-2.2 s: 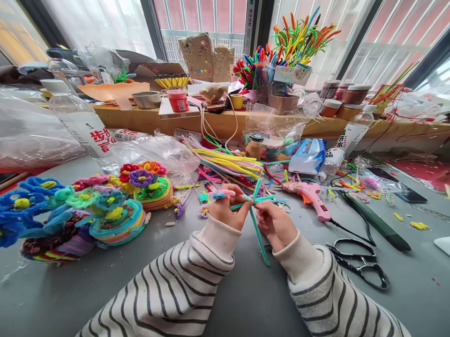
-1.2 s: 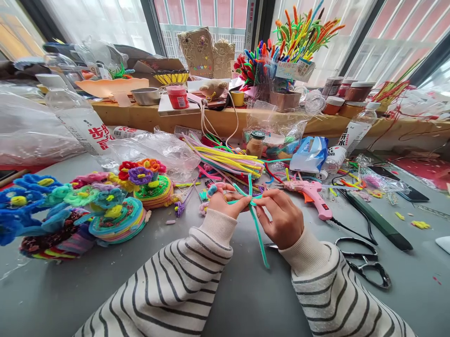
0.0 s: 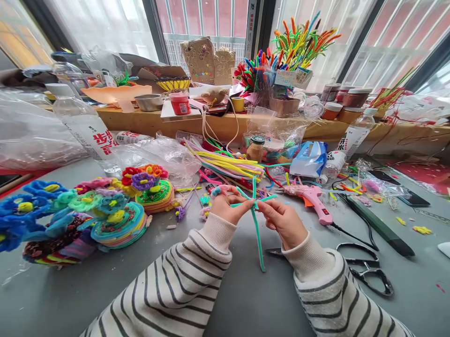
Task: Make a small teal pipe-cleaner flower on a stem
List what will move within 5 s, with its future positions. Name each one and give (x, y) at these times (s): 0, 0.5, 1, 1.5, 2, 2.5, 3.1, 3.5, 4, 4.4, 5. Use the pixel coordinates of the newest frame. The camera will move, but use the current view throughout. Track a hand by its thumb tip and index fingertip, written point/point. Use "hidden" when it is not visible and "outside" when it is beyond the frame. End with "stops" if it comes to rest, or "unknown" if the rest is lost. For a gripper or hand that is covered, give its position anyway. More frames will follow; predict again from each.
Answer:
right hand: (259, 204)/(258, 209) (259, 206)/(259, 210) (258, 208)/(254, 210) (261, 206)/(256, 210) (263, 208)/(261, 202) (259, 209)/(256, 208) (256, 209)/(260, 218) (259, 206)/(259, 208) (255, 206)/(253, 211) (254, 206)/(255, 211) (256, 207)/(257, 214)

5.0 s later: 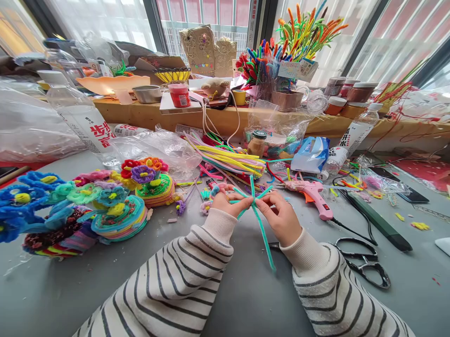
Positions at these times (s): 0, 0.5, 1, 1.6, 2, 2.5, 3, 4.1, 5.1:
teal pipe-cleaner flower: (254, 203) (255, 203) (254, 204) (255, 201) (254, 201) (258, 198) (255, 202) (259, 215) (256, 205)
left hand: (253, 199)/(236, 193) (256, 197)/(239, 190) (255, 200)/(237, 194) (254, 195)/(234, 191) (254, 194)/(235, 189) (255, 192)/(239, 186) (260, 197)/(240, 190) (266, 208)/(248, 195) (255, 200)/(241, 196)
right hand: (257, 201)/(258, 208) (258, 200)/(261, 205) (256, 201)/(258, 207) (260, 200)/(257, 200) (258, 201)/(253, 201) (266, 196)/(262, 199) (261, 199)/(260, 201) (262, 198)/(265, 203) (269, 194)/(269, 191)

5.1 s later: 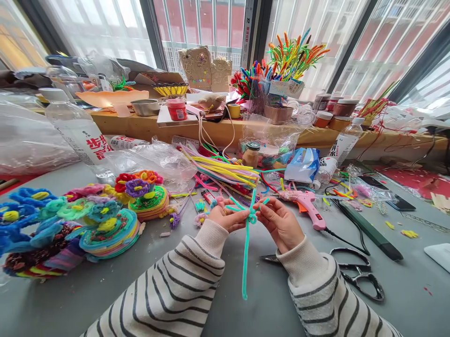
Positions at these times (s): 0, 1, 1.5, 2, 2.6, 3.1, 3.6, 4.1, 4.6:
right hand: (263, 206)/(263, 203) (262, 206)/(260, 195) (260, 209)/(262, 202) (262, 214)/(250, 209) (260, 216)/(247, 213) (255, 212)/(255, 216) (252, 214)/(254, 222) (257, 209)/(258, 212) (258, 207)/(258, 212)

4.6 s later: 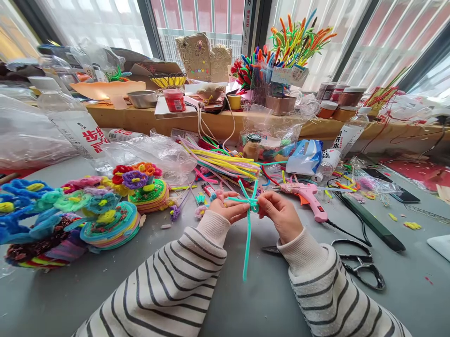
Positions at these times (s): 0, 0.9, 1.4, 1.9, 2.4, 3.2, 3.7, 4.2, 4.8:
left hand: (252, 205)/(235, 195) (254, 207)/(239, 197) (251, 204)/(236, 196) (252, 206)/(235, 200) (251, 206)/(236, 197) (251, 207)/(233, 197) (251, 208)/(234, 199) (251, 210)/(242, 201) (254, 204)/(240, 197)
right hand: (259, 198)/(259, 203) (256, 204)/(259, 210) (265, 203)/(257, 201) (264, 205)/(254, 207) (265, 205)/(254, 205) (260, 208)/(255, 206) (255, 208)/(257, 211) (255, 208)/(260, 213) (259, 207)/(255, 206)

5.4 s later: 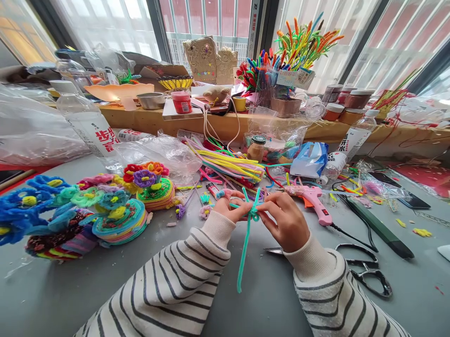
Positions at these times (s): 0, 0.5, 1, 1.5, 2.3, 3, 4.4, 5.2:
left hand: (257, 203)/(242, 197) (258, 206)/(243, 199) (259, 206)/(245, 197) (257, 213)/(244, 201) (255, 213)/(241, 201) (252, 211)/(241, 206) (254, 209)/(238, 198) (257, 204)/(243, 198)
right hand: (261, 210)/(258, 211) (264, 208)/(259, 209) (265, 208)/(260, 206) (263, 213)/(260, 209) (259, 209)/(265, 218) (257, 207)/(263, 214) (260, 201)/(263, 214) (261, 208)/(258, 215)

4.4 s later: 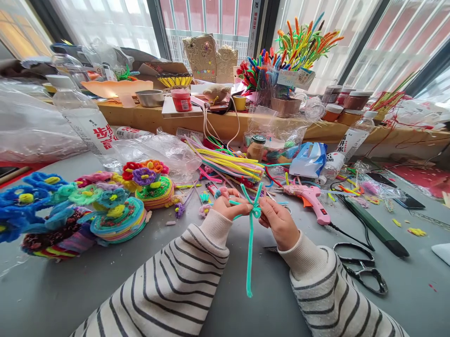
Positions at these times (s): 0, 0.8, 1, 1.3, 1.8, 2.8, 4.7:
teal pipe-cleaner flower: (255, 212) (254, 212) (254, 211) (255, 211) (254, 212) (248, 206) (248, 200)
left hand: (253, 208)/(237, 197) (256, 203)/(242, 197) (254, 204)/(241, 197) (257, 205)/(241, 196) (255, 206)/(235, 197) (249, 201)/(226, 197) (253, 199)/(242, 193)
right hand: (260, 200)/(262, 213) (260, 207)/(258, 214) (261, 206)/(258, 213) (261, 203)/(265, 213) (258, 203)/(261, 219) (249, 208)/(247, 220) (255, 203)/(253, 204)

